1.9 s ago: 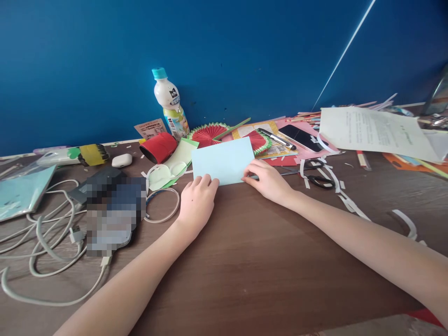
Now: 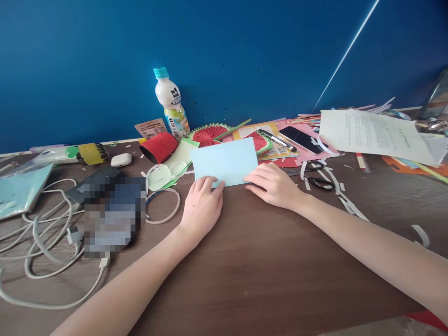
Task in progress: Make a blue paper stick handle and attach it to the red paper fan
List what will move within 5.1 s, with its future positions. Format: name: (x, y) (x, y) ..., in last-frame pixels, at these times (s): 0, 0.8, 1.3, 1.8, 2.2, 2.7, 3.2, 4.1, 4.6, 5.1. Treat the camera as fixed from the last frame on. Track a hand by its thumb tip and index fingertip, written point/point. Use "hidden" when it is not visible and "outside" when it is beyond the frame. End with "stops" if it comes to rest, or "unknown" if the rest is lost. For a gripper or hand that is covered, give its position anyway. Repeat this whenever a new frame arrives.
left hand: (218, 192)/(223, 184) (211, 184)/(216, 186) (211, 193)/(216, 194) (230, 201)/(230, 187) (204, 200)/(204, 205) (227, 199)/(225, 186) (222, 197)/(223, 185) (211, 185)/(218, 185) (208, 194)/(218, 193) (229, 197)/(227, 190)
right hand: (250, 183)/(246, 183) (247, 180)/(249, 181) (247, 179)/(249, 182) (242, 191)/(230, 190) (244, 190)/(232, 189) (240, 196)/(225, 186) (259, 180)/(259, 185) (247, 179)/(249, 182) (246, 180)/(250, 183) (238, 193)/(228, 186)

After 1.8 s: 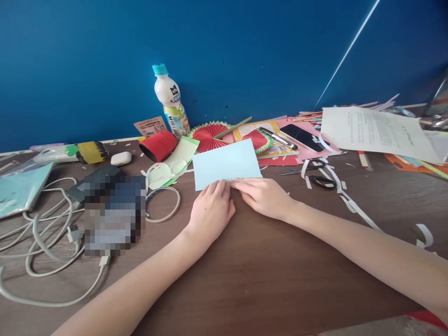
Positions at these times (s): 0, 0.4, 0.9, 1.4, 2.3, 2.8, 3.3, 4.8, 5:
left hand: (230, 200)/(230, 185) (204, 199)/(203, 204) (227, 198)/(224, 185) (221, 196)/(223, 184) (210, 184)/(217, 184) (208, 193)/(218, 192) (228, 196)/(227, 188) (225, 197)/(220, 179) (216, 189)/(218, 183)
right hand: (242, 190)/(230, 188) (244, 189)/(232, 188) (239, 195)/(225, 185) (259, 178)/(259, 184) (247, 178)/(249, 181) (246, 178)/(250, 182) (238, 192)/(227, 185) (263, 181)/(266, 191) (259, 179)/(255, 187)

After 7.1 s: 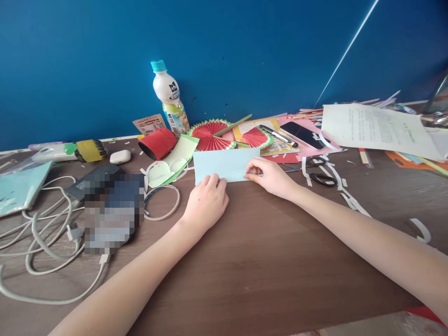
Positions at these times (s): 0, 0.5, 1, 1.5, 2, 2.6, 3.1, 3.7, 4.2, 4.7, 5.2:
left hand: (220, 191)/(226, 185) (229, 195)/(229, 186) (227, 194)/(230, 179) (213, 184)/(215, 186) (212, 180)/(214, 182) (211, 184)/(214, 188) (208, 190)/(217, 191) (212, 180)/(217, 184) (211, 185)/(220, 185) (229, 194)/(230, 182) (225, 194)/(228, 179)
right hand: (246, 176)/(250, 176) (238, 193)/(229, 181) (259, 180)/(265, 189) (249, 178)/(252, 180) (249, 173)/(250, 179) (247, 175)/(251, 176) (247, 175)/(249, 180) (247, 175)/(249, 179) (245, 174)/(248, 174) (242, 182)/(233, 182) (248, 184)/(237, 179)

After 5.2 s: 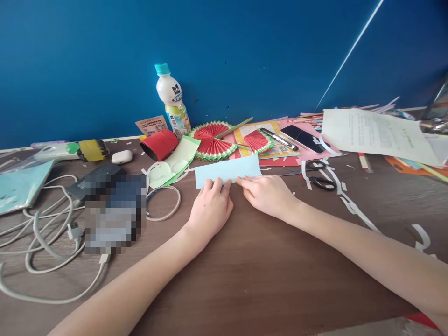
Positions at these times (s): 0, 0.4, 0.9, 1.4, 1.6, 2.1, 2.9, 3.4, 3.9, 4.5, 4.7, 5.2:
left hand: (225, 195)/(229, 181) (223, 193)/(225, 180) (207, 183)/(210, 187) (202, 187)/(211, 188) (205, 188)/(211, 191) (206, 183)/(210, 188) (206, 186)/(213, 187) (228, 197)/(226, 183) (229, 201)/(227, 188) (228, 199)/(226, 182) (229, 200)/(226, 181) (220, 193)/(218, 182)
right hand: (249, 186)/(238, 181) (260, 179)/(260, 183) (250, 177)/(252, 181) (248, 175)/(253, 179) (248, 175)/(251, 177) (248, 177)/(250, 180) (250, 177)/(254, 179) (249, 176)/(253, 181) (241, 194)/(228, 185) (266, 176)/(267, 184) (265, 177)/(268, 186) (249, 178)/(245, 181)

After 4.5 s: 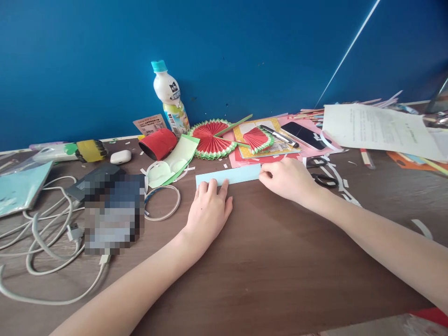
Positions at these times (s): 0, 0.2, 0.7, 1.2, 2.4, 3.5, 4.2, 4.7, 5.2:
light blue paper sheet: (228, 175) (228, 175) (226, 176) (231, 182) (235, 182) stops
thin white tape roll: (162, 203) (162, 203) (162, 203) (161, 200) (225, 187) (208, 178) (218, 182) (217, 180) (204, 174)
black-handled scissors: (316, 173) (316, 173) (316, 173) (316, 173) (316, 173) (297, 151) (256, 164) (245, 155) (259, 147)
left hand: (228, 198)/(226, 180) (228, 198)/(226, 179) (220, 192)/(217, 181) (180, 199)/(171, 204) (234, 195)/(237, 186) (221, 170)/(216, 159) (235, 179)/(224, 161) (235, 176)/(220, 161) (218, 164)/(212, 148)
right hand: (266, 174)/(267, 182) (265, 174)/(268, 184) (248, 176)/(245, 179) (250, 183)/(248, 187) (245, 177)/(247, 181) (292, 141)/(289, 143) (269, 133)/(257, 134) (245, 182)/(231, 160) (269, 161)/(255, 155)

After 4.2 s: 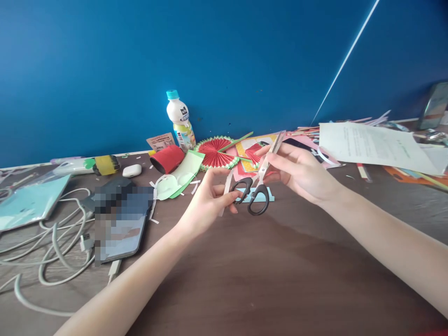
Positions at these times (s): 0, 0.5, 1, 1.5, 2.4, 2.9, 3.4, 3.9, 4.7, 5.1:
thin white tape roll: (225, 194) (225, 193) (213, 187) (213, 187) (217, 193) (217, 194) (217, 194) (216, 193) (183, 210) (181, 210)
black-handled scissors: (259, 179) (249, 171) (262, 164) (264, 182) (253, 189) (253, 188) (254, 188) (259, 184) stops
short piece of white tape: hidden hidden hidden hidden hidden hidden hidden (228, 171) (200, 171) (203, 173)
left hand: (241, 192)/(231, 176) (241, 189)/(227, 176) (225, 179)/(220, 164) (225, 180)/(222, 170) (234, 186)/(231, 171) (234, 186)/(232, 172) (233, 187)/(231, 172) (232, 187)/(231, 168) (204, 198)/(202, 176) (206, 174)/(206, 174)
right hand: (269, 153)/(259, 154) (250, 195)/(237, 175) (270, 176)/(258, 170) (270, 190)/(259, 188) (264, 201)/(250, 194) (262, 200)/(248, 193) (263, 200)/(249, 194) (265, 193)/(252, 189) (265, 193)/(256, 191) (260, 191)/(252, 189)

